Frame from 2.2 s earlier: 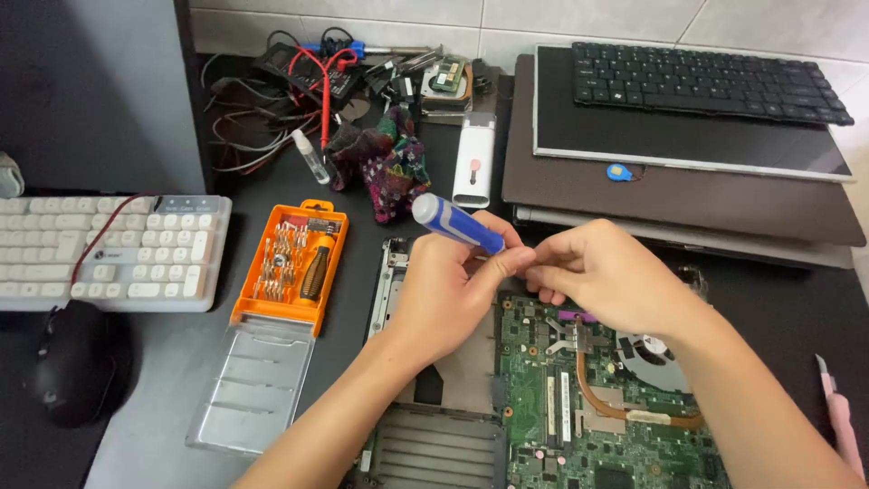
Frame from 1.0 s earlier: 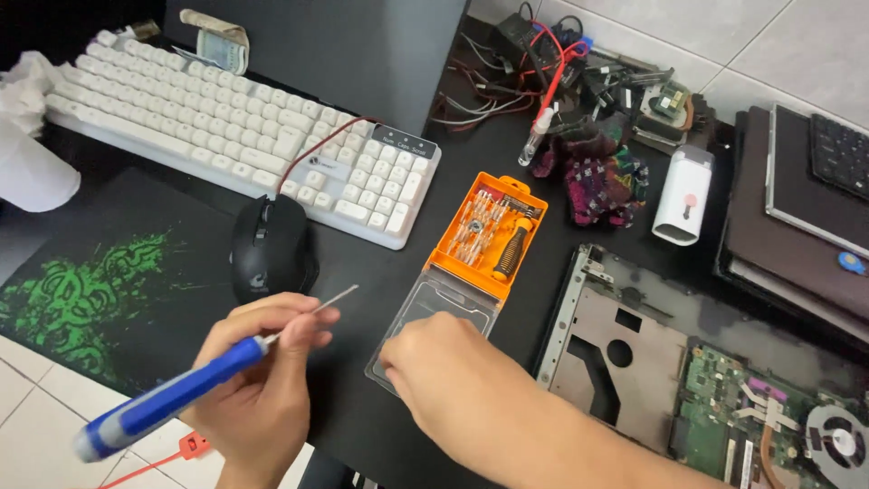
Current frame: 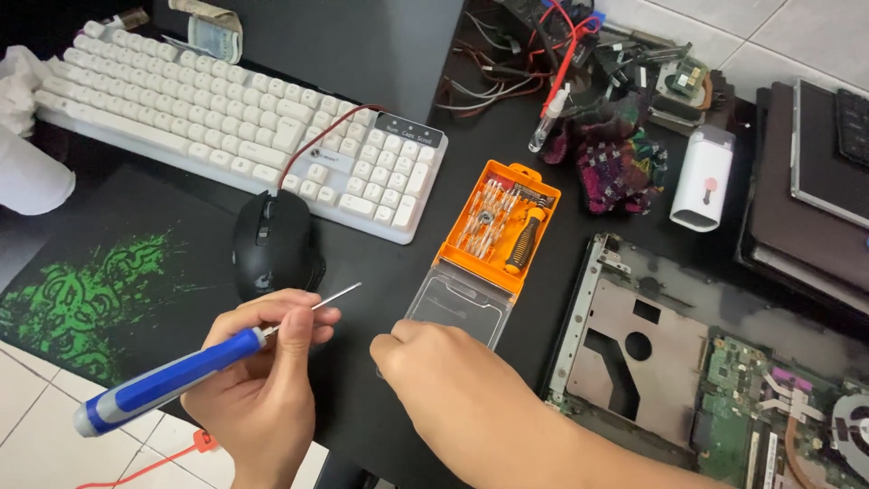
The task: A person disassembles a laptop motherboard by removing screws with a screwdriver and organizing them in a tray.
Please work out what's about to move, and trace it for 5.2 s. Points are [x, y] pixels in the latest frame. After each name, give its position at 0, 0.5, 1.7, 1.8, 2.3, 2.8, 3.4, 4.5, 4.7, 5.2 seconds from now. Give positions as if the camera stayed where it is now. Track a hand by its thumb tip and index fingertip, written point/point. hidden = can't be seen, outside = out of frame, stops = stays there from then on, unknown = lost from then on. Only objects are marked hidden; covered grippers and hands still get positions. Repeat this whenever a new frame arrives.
blue and gray screwdriver: [210, 361] [210, 358] [233, 337] [260, 329] [573, 368] outside outside outside outside outside
left hand: [301, 301]/[300, 314] [298, 300]/[297, 313] [306, 295]/[301, 303] [309, 301]/[322, 320] [665, 426]/[641, 421] outside outside outside outside outside
right hand: [454, 384]/[418, 394] [397, 333]/[377, 349] [515, 390]/[489, 393] [578, 432]/[549, 421] outside outside outside outside outside outside

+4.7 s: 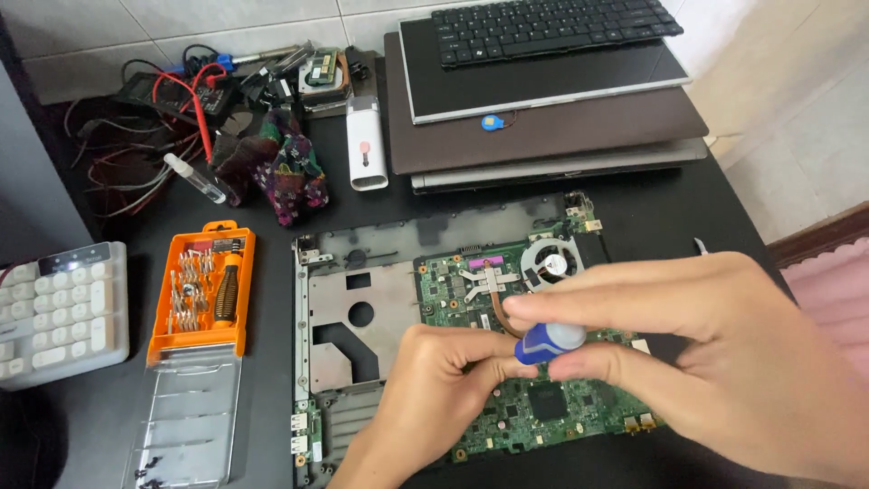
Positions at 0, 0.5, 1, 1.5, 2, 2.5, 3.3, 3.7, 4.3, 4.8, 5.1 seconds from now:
left hand: [533, 362]/[542, 358] [537, 362]/[554, 349] [549, 374]/[540, 364] [546, 372]/[536, 369] [528, 360]/[539, 359] [542, 369]/[522, 366] [540, 368]/[534, 362] [545, 374]/[539, 358] [536, 367]/[533, 367] [544, 371]/[515, 366] [518, 351]/[549, 356]
right hand: [551, 365]/[509, 309] [572, 334]/[516, 310] [551, 377]/[524, 348] [536, 408]/[504, 326] [524, 394]/[498, 321] [531, 372]/[521, 323] [542, 382]/[509, 297] [551, 344]/[510, 328] [555, 423]/[490, 280] [531, 387]/[518, 332] [570, 333]/[497, 310]

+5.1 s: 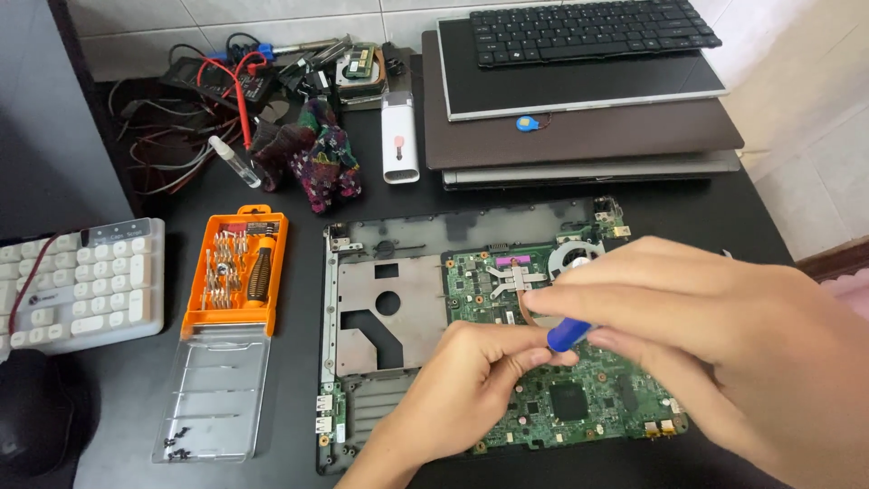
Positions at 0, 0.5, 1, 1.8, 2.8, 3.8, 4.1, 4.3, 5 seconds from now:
left hand: [546, 346]/[576, 353] [568, 360]/[559, 355] [548, 345]/[583, 347] [565, 361]/[562, 354] [559, 349]/[572, 354] [575, 374]/[554, 363] [560, 357]/[581, 365] [566, 359]/[564, 366] [556, 348]/[566, 363]
right hand: [608, 327]/[535, 301] [577, 411]/[538, 279] [609, 329]/[540, 306] [583, 339]/[551, 305] [614, 325]/[543, 319] [612, 359]/[581, 325] [676, 313]/[568, 302] [614, 358]/[564, 270] [682, 317]/[547, 291]

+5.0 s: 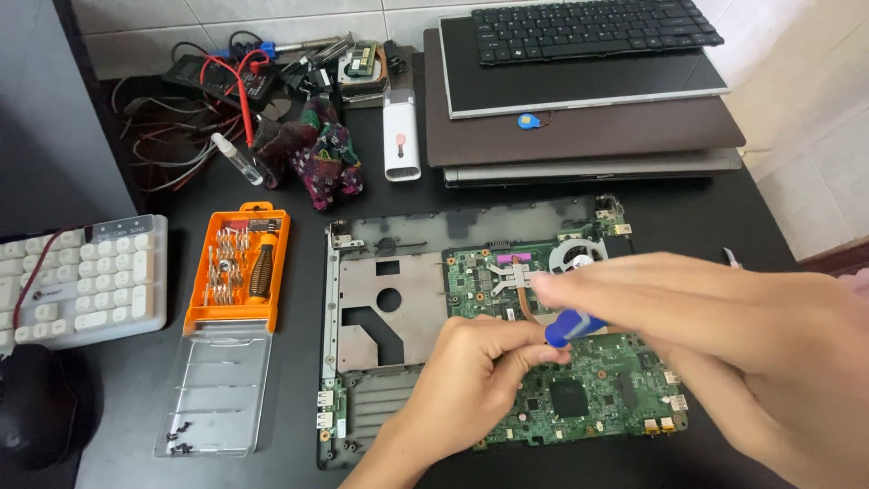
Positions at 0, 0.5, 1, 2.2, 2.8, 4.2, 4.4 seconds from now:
blue and gray screwdriver: [569, 327] [572, 336] [573, 327] [574, 330] [585, 335] [636, 271] [639, 273]
left hand: [556, 343]/[566, 359] [578, 374]/[560, 358] [580, 373]/[576, 299] [565, 351]/[581, 329] [563, 356]/[570, 350] [614, 309]/[619, 314] [616, 312]/[626, 304]
right hand: [682, 313]/[547, 286] [581, 381]/[552, 269] [666, 309]/[557, 304] [607, 331]/[547, 301] [589, 364]/[552, 291] [617, 287]/[667, 277] [620, 291]/[667, 283]

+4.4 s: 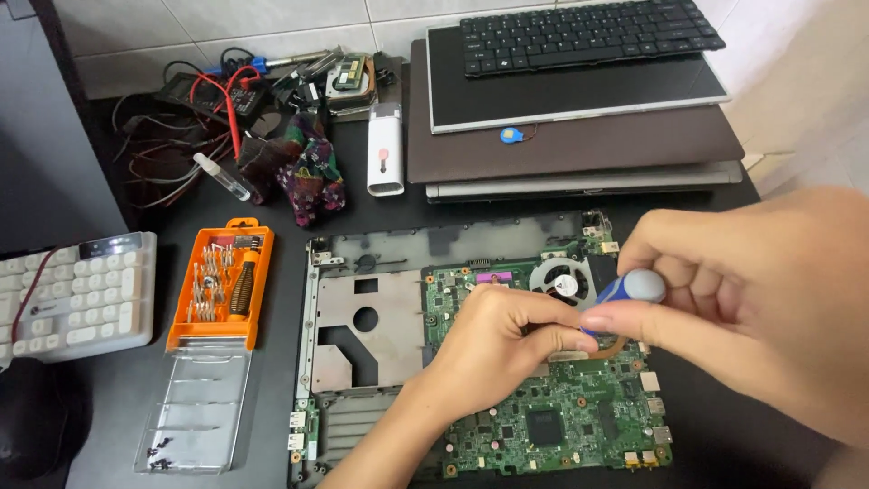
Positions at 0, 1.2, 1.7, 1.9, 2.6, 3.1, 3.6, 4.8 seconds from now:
left hand: [593, 341]/[605, 332] [603, 336]/[594, 330] [583, 323]/[601, 337] [599, 336]/[598, 336] [585, 329]/[615, 340] [604, 339]/[598, 338] [584, 318]/[602, 336] [589, 328]/[602, 329]
right hand: [590, 322]/[640, 314] [629, 327]/[585, 248] [623, 308]/[595, 268] [614, 320]/[591, 269] [602, 302]/[556, 247] [600, 337]/[568, 236] [624, 274]/[559, 243] [594, 339]/[553, 257]

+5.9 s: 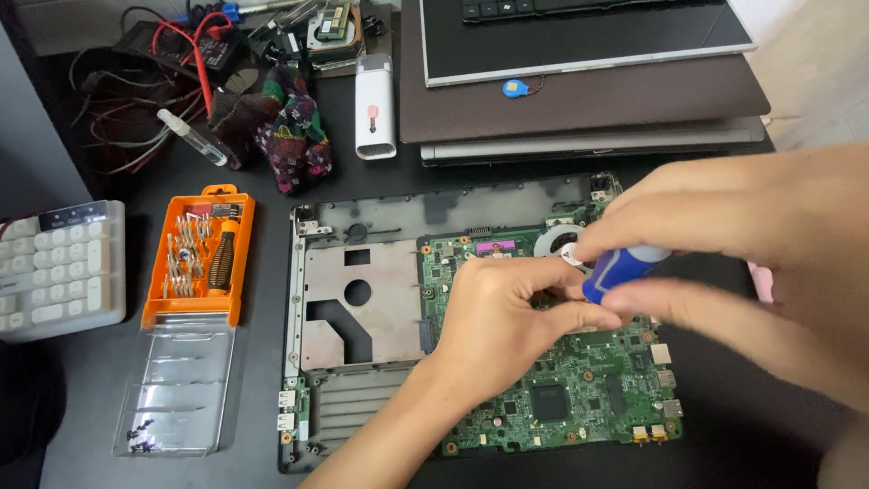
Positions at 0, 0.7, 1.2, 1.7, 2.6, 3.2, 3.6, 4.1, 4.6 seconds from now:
blue and gray screwdriver: [614, 272] [618, 271] [620, 257] [621, 259] [636, 253] [621, 265] [634, 279] [600, 233] [606, 239]
left hand: [619, 320]/[585, 315] [622, 316]/[597, 314] [597, 299]/[608, 301] [600, 295]/[617, 281] [589, 294]/[618, 296] [613, 315]/[589, 315] [619, 320]/[601, 321] [586, 304]/[570, 301] [577, 287]/[584, 286]
right hand: [597, 297]/[577, 262] [602, 298]/[552, 234] [618, 265]/[563, 216] [636, 245]/[574, 236] [634, 247]/[570, 203] [612, 275]/[557, 236] [612, 315]/[562, 210] [586, 280]/[567, 204] [588, 259]/[590, 207]

